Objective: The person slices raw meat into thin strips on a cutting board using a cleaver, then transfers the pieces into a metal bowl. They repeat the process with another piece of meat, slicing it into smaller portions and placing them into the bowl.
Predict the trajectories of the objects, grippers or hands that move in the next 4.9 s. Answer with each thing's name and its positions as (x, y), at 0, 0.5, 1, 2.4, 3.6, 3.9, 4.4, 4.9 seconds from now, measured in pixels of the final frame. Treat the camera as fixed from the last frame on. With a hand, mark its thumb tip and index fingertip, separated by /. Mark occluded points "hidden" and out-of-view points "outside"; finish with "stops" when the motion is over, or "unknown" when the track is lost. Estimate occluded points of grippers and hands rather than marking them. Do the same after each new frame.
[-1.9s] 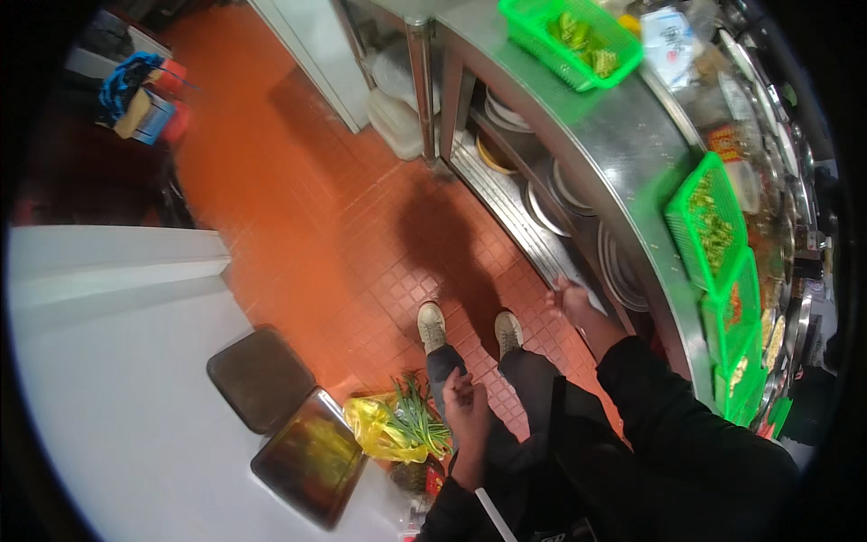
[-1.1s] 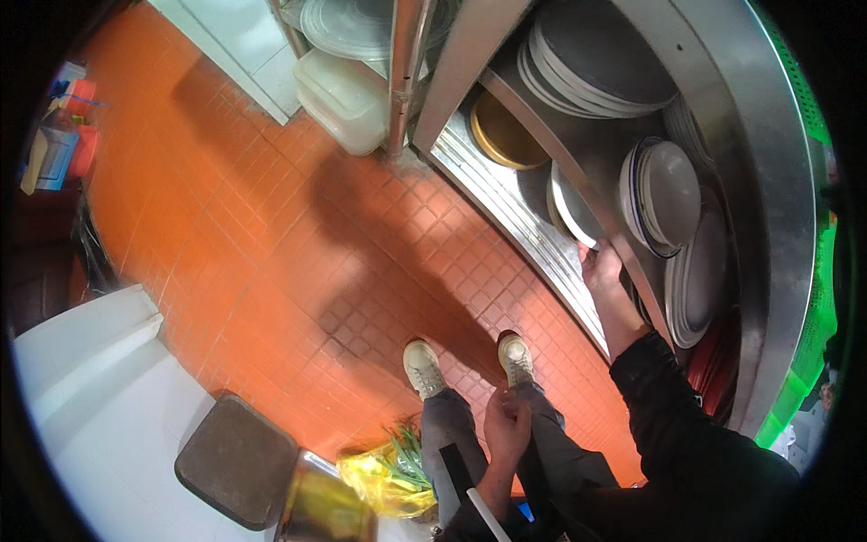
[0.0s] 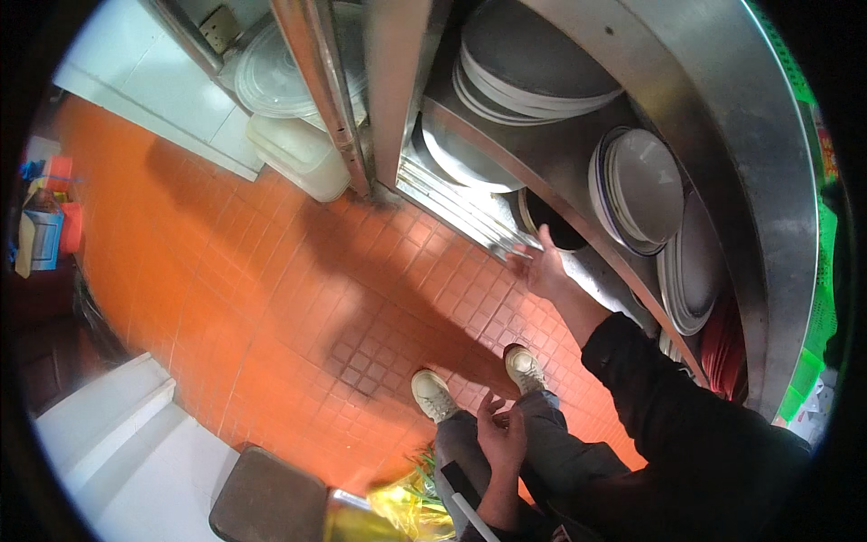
dark brown bowl: (550, 220) (583, 305) (699, 492) (806, 436) (775, 434) stops
cleaver with wooden handle: hidden hidden hidden (769, 425) (769, 425) (765, 421) (775, 433) (752, 449)
left hand: (516, 409)/(490, 394) (492, 427)/(473, 410) (610, 493)/(628, 468) (754, 455)/(757, 446) (766, 441)/(771, 427) (775, 436)/(784, 421) (782, 428)/(789, 416) (762, 426)/(767, 411)
right hand: (542, 223)/(516, 240) (572, 341)/(559, 342) (640, 507)/(629, 505) (792, 436)/(788, 437) (756, 436)/(748, 435) (746, 443)/(747, 435) (755, 454)/(753, 450) (733, 467)/(731, 466)

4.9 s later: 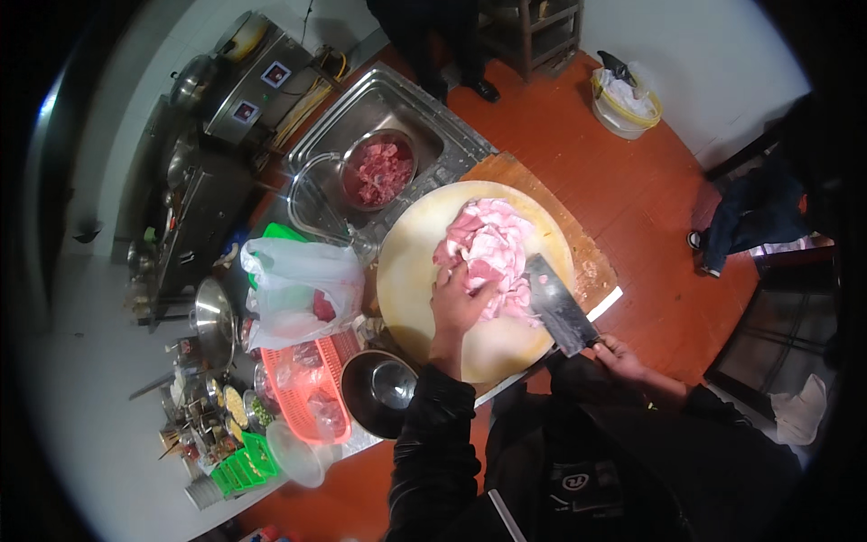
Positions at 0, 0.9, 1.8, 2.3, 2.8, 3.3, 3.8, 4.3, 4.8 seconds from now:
cleaver with wooden handle: (559, 306) (508, 381) (561, 250) (540, 255) (513, 313) (422, 405) (521, 247) (474, 309) (415, 323)
heap of pink pork slices: (496, 279) (458, 321) (385, 395) stops
heap of pink pork slices: (493, 224) (493, 224) (493, 224) (486, 232) (467, 276) (372, 381) (377, 388) stops
pair of pork slices: hidden hidden hidden hidden hidden (440, 293) (440, 293) (440, 305) (374, 378)
left hand: (495, 285)/(468, 260) (493, 340)/(447, 324) (459, 316)/(428, 294) (515, 244)/(468, 219) (493, 283)/(451, 266) (395, 382)/(360, 380) (427, 364)/(390, 350) (454, 312)/(436, 285) (410, 400)/(396, 381)
right hand: (594, 344)/(590, 346) (533, 400)/(533, 384) (591, 299)/(594, 296) (560, 280)/(562, 274) (545, 335)/(547, 319) (474, 411)/(482, 396) (567, 284)/(572, 277) (528, 329)/(526, 313) (490, 347)/(486, 327)

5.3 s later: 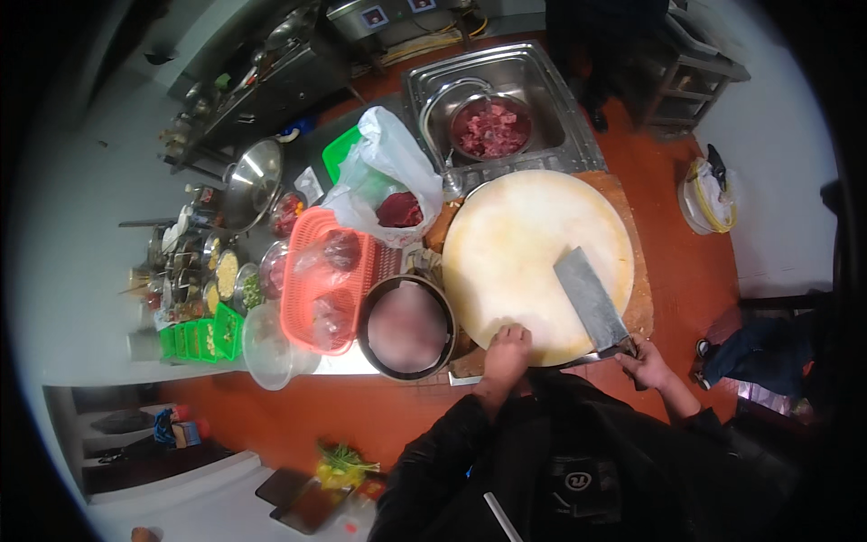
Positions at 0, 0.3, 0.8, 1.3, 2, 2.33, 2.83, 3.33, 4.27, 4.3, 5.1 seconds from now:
dark brown bowl: (406, 327) (406, 327) (406, 327) (409, 327) (398, 308) (363, 290) (340, 295) stops
cleaver with wooden handle: (591, 299) (586, 295) (556, 255) stops
heap of pink pork slices: (405, 332) (405, 332) (405, 332) (412, 328) (399, 310) (363, 293) (340, 297) stops
heap of pink pork slices: (408, 322) (408, 322) (408, 322) (405, 323) (393, 305) (360, 287) (343, 293) stops
pink plastic basket with bagged meat: (329, 280) (329, 280) (329, 280) (323, 281) (237, 295) (211, 320) (225, 321) (214, 316) stops
white plastic bag with red print: (383, 179) (383, 179) (383, 179) (383, 179) (383, 179) (383, 179) (383, 179) (400, 213) (407, 227) (407, 226) (539, 360)
left hand: (521, 343)/(523, 332) (458, 326)/(457, 314) (371, 368)/(358, 358) (337, 330)/(342, 331) (244, 357)/(251, 344) (227, 367)/(230, 360) (228, 365)/(236, 356) (250, 318)/(236, 304) (415, 243)/(425, 224) (413, 247)/(425, 226) (371, 222)/(404, 194)
right hand: (616, 356)/(618, 346) (610, 351)/(612, 340) (602, 324)/(592, 290) (502, 355)/(505, 342) (451, 327)/(454, 321) (414, 306)/(415, 306) (407, 270)/(412, 264) (384, 286)/(388, 280) (451, 251)/(451, 243) (456, 249)/(456, 240) (578, 422)/(594, 392)

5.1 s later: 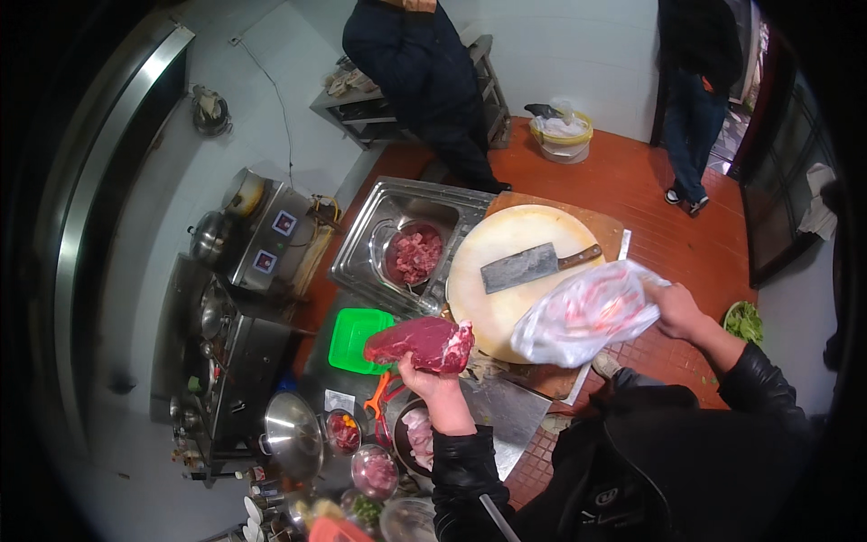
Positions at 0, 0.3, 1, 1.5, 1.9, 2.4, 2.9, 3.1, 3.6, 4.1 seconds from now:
white plastic bag with red print: (587, 314) (637, 262) (631, 293) (626, 286) (627, 276) (663, 218) (636, 162) (639, 153) (605, 138) (520, 162)
slab of red beef: (421, 344) (471, 335) (519, 320) stops
left hand: (408, 354)/(409, 324) (458, 329)/(454, 317) (645, 332)/(597, 299) (597, 306)/(568, 289) (590, 283)/(575, 265) (690, 200)/(674, 177) (640, 146)/(620, 132) (635, 125)/(611, 113) (575, 159)/(554, 161) (578, 157)/(556, 167)
right hand: (651, 306)/(634, 283) (686, 277)/(678, 259) (683, 298)/(673, 284) (695, 284)/(687, 277) (709, 263)/(701, 244) (688, 194)/(680, 169) (665, 145)/(649, 118) (640, 134)/(625, 117) (597, 117)/(599, 114) (565, 141)/(562, 138)

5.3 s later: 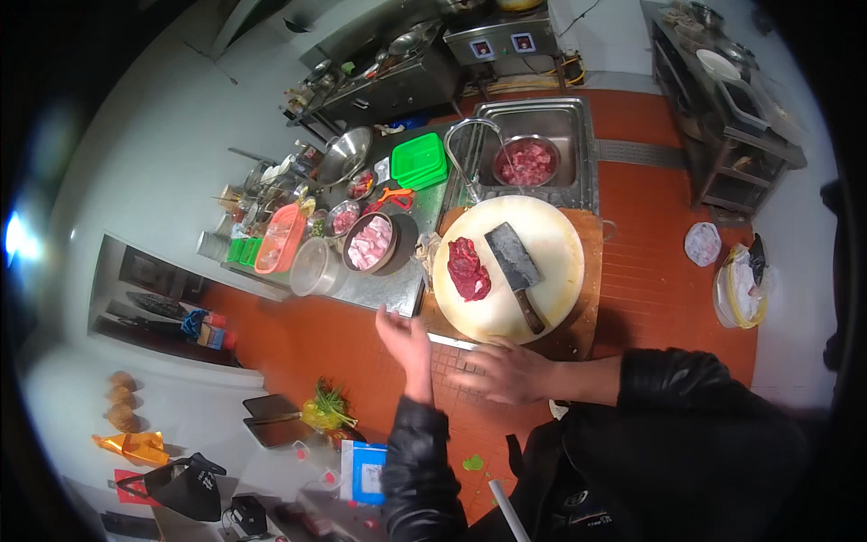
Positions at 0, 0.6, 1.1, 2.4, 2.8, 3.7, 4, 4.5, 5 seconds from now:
small brown rag: hidden hidden (434, 328) hidden (456, 327) (449, 326) (448, 326) (457, 334) (476, 346)
left hand: (414, 320)/(386, 308) (415, 279)/(408, 262) (377, 327)/(370, 311) (435, 289)/(439, 278) (440, 294)/(445, 285) (432, 292)/(437, 282) (430, 291)/(435, 281) (452, 307)/(455, 303) (452, 306)/(449, 306)
right hand: (484, 390)/(456, 381) (384, 449)/(355, 447) (424, 352)/(431, 337) (463, 321)/(466, 313) (453, 326)/(460, 316) (444, 332)/(453, 325) (443, 332)/(451, 322) (457, 340)/(465, 331) (470, 350)/(480, 341)

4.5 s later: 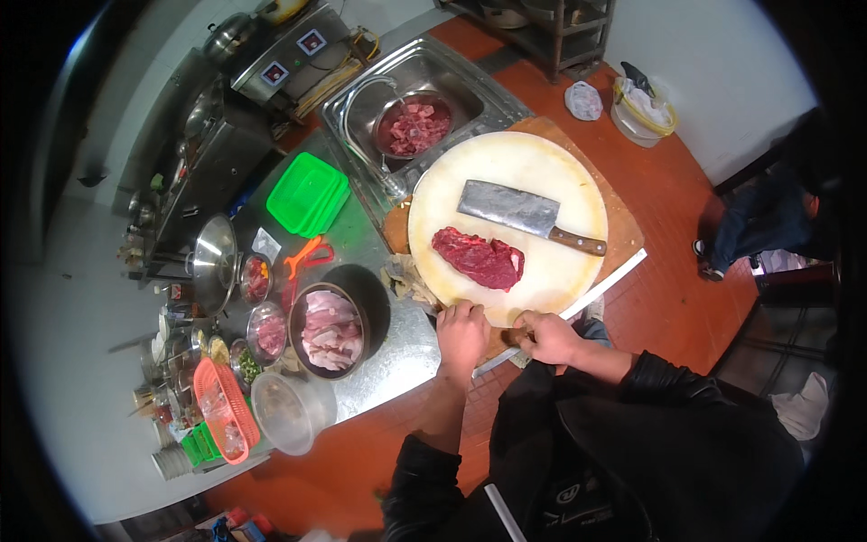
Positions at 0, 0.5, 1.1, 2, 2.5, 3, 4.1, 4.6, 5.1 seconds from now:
cleaver with wooden handle: (512, 210) (512, 210) (512, 210) (512, 210) (523, 193) (505, 198) (550, 195) (548, 191) (500, 203)
slab of red beef: (477, 257) (477, 257) (477, 257) (477, 257) (506, 248) (513, 228) (510, 238) (515, 222) (514, 223)
small brown rag: (515, 336) (547, 328) hidden hidden hidden hidden hidden hidden hidden
left hand: (479, 318)/(479, 312) (477, 317)/(475, 320) (430, 434)/(414, 434) (435, 250)/(435, 223) (470, 235)/(488, 216) (507, 230)/(512, 211) (514, 276)/(494, 252) (523, 257)/(514, 240) (525, 261)/(517, 242)
right hand: (522, 342)/(518, 327) (547, 336)/(544, 320) (588, 268)/(594, 258) (653, 214)/(654, 178) (584, 246)/(584, 236) (542, 239)/(537, 229) (607, 242)/(602, 249) (613, 239)/(610, 237) (559, 234)/(560, 231)

